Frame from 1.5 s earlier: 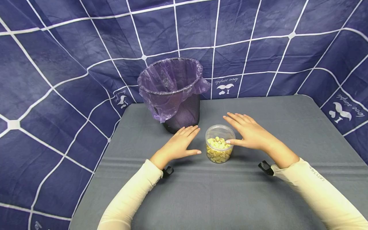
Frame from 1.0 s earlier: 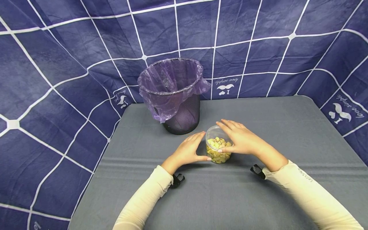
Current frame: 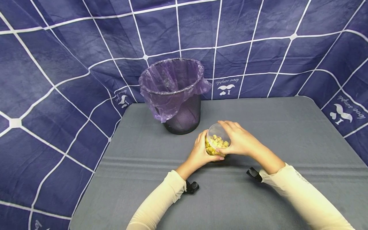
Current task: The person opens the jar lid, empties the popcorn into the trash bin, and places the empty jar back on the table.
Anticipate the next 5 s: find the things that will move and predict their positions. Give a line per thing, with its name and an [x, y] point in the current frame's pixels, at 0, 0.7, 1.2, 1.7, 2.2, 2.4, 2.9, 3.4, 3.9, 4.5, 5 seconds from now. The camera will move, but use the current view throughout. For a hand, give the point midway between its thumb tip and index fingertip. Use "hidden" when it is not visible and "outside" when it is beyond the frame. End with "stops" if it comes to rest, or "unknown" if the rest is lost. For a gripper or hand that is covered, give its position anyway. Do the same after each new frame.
clear round jar lid: [220, 137] [224, 139] [224, 142] [222, 141] [221, 140] [221, 141] stops
right hand: [217, 137] [220, 140] [219, 145] [217, 141] [221, 136] [220, 138] [216, 143] [216, 148] [221, 137] [216, 144] [218, 140]

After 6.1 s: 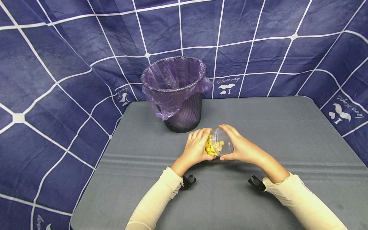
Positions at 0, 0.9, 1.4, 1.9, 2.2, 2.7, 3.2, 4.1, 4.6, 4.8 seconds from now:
clear round jar lid: [223, 142] [232, 138] [244, 139] [246, 145] stops
right hand: [219, 143] [227, 140] [241, 139] [243, 145] [242, 147] [242, 145] [237, 113] [211, 71] [200, 73] [200, 73]

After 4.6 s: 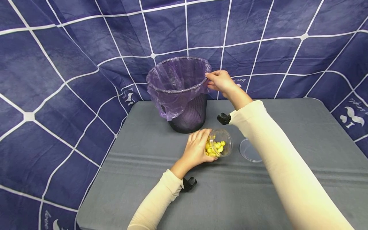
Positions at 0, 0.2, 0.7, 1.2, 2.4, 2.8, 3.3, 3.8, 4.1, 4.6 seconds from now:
clear plastic jar: [217, 143] [215, 143] [193, 134] [176, 117] [161, 59] [156, 59] [158, 57] [163, 58] stops
yellow popcorn: [215, 148] [212, 148] [192, 137] [177, 123] [163, 66] [166, 66] [175, 75] [191, 117] stops
left hand: [213, 146] [210, 146] [188, 136] [171, 113] [160, 57] [161, 58] [165, 54] [178, 61] [179, 64] [174, 62]

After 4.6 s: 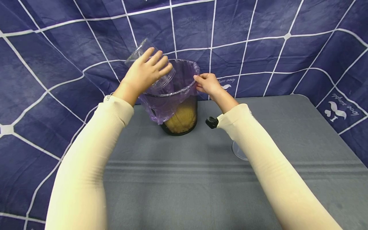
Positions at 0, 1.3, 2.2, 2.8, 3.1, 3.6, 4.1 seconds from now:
clear plastic jar: [150, 64] [165, 65] [180, 98] [185, 119] [189, 128] [195, 137] [197, 141]
left hand: [162, 65] [160, 59] [174, 96] [179, 118] [184, 126] [191, 136] [193, 141]

